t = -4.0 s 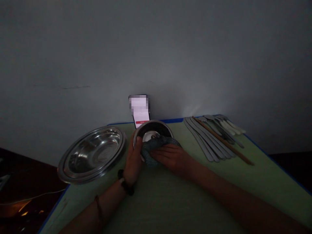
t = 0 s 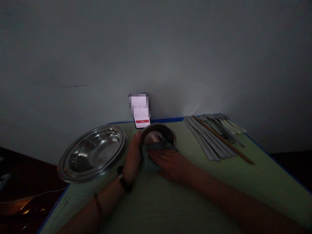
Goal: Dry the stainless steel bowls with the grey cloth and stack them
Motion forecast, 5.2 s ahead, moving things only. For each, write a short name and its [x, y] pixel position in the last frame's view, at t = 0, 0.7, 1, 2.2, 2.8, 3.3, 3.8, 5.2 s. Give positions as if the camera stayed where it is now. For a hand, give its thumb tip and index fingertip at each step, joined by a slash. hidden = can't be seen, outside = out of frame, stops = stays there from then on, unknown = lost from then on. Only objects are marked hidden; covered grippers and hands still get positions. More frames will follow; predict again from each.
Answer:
grey cloth: [156, 154] [154, 154] [157, 151] [160, 149] [156, 153] [158, 151] stops

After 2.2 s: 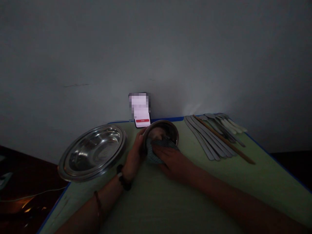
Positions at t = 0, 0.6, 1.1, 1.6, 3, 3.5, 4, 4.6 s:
right hand: [159, 164]/[149, 149] [159, 168]/[146, 154] [159, 166]/[148, 150] [158, 165]/[149, 150] [152, 167]/[148, 152] [152, 166]/[148, 152] [156, 162]/[150, 150] [157, 167]/[148, 155]

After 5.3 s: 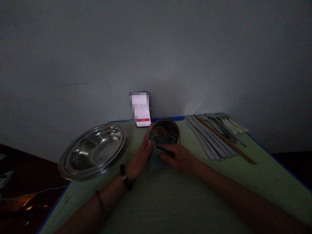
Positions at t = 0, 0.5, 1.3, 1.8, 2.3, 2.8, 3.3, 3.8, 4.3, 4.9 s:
left hand: [152, 140]/[153, 125] [145, 134]/[151, 127] [148, 137]/[149, 124] [147, 136]/[146, 125] [149, 138]/[150, 124] [151, 139]/[148, 124] [147, 136]/[146, 122] [152, 140]/[146, 123] [150, 137]/[148, 125] [151, 136]/[152, 124]
right hand: [159, 157]/[152, 145] [163, 162]/[157, 161] [159, 164]/[149, 155] [162, 163]/[151, 154] [160, 163]/[150, 154] [164, 156]/[153, 148] [165, 158]/[152, 154] [164, 157]/[151, 149] stops

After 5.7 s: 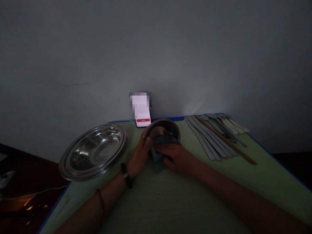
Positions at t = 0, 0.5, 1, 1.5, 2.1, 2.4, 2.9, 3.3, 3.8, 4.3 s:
small stainless steel bowl: [161, 137] [158, 139] [161, 143] [161, 143] [152, 137] [154, 137] [166, 151] [172, 158] [174, 161] [171, 156]
grey cloth: [162, 148] [173, 134] [170, 149] [173, 147] [163, 134] [165, 132] [172, 132] [171, 142] [177, 149] [173, 140]
left hand: [151, 136]/[152, 125] [147, 133]/[150, 124] [148, 137]/[153, 128] [148, 136]/[152, 127] [137, 133]/[142, 124] [141, 136]/[143, 126] [153, 142]/[158, 132] [155, 142]/[162, 134] [158, 143]/[164, 135] [154, 140]/[161, 133]
right hand: [164, 158]/[152, 151] [169, 145]/[161, 135] [157, 159]/[152, 143] [153, 164]/[162, 142] [170, 140]/[166, 130] [168, 139]/[172, 126] [171, 139]/[170, 124] [168, 135]/[168, 128] [169, 131]/[172, 129] [167, 139]/[169, 120]

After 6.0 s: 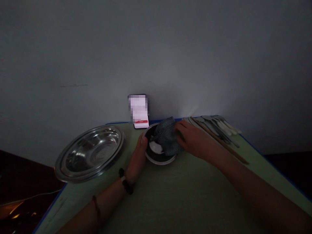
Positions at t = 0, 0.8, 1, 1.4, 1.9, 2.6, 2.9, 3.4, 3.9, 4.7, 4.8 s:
small stainless steel bowl: [160, 144] [168, 156] [162, 150] [160, 142] [163, 139] [164, 136] [166, 135] [164, 135] [163, 135] [166, 133] [165, 133]
grey cloth: [166, 136] [171, 143] [171, 142] [171, 142] [176, 136] [177, 133] stops
left hand: [146, 137]/[151, 130] [156, 144]/[157, 135] [151, 143]/[149, 134] [150, 146]/[148, 131] [154, 147]/[152, 134] [152, 146]/[149, 137] [151, 144]/[150, 142] [153, 143]/[149, 140] [153, 144]/[149, 144] stops
right hand: [177, 136]/[173, 133] [168, 138]/[174, 139] [169, 134]/[176, 141] [168, 136]/[168, 137] [178, 133]/[176, 129] [178, 132]/[177, 129] stops

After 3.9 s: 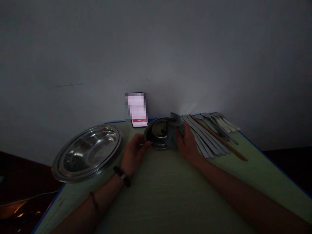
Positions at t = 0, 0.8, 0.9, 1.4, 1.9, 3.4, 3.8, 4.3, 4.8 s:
left hand: [151, 143]/[147, 143] [149, 143]/[146, 142] [150, 143]/[146, 144] [150, 142]/[146, 139] [154, 144]/[149, 145] [155, 148]/[156, 141] [151, 146]/[149, 133] [151, 146]/[152, 130] [154, 150]/[152, 140]

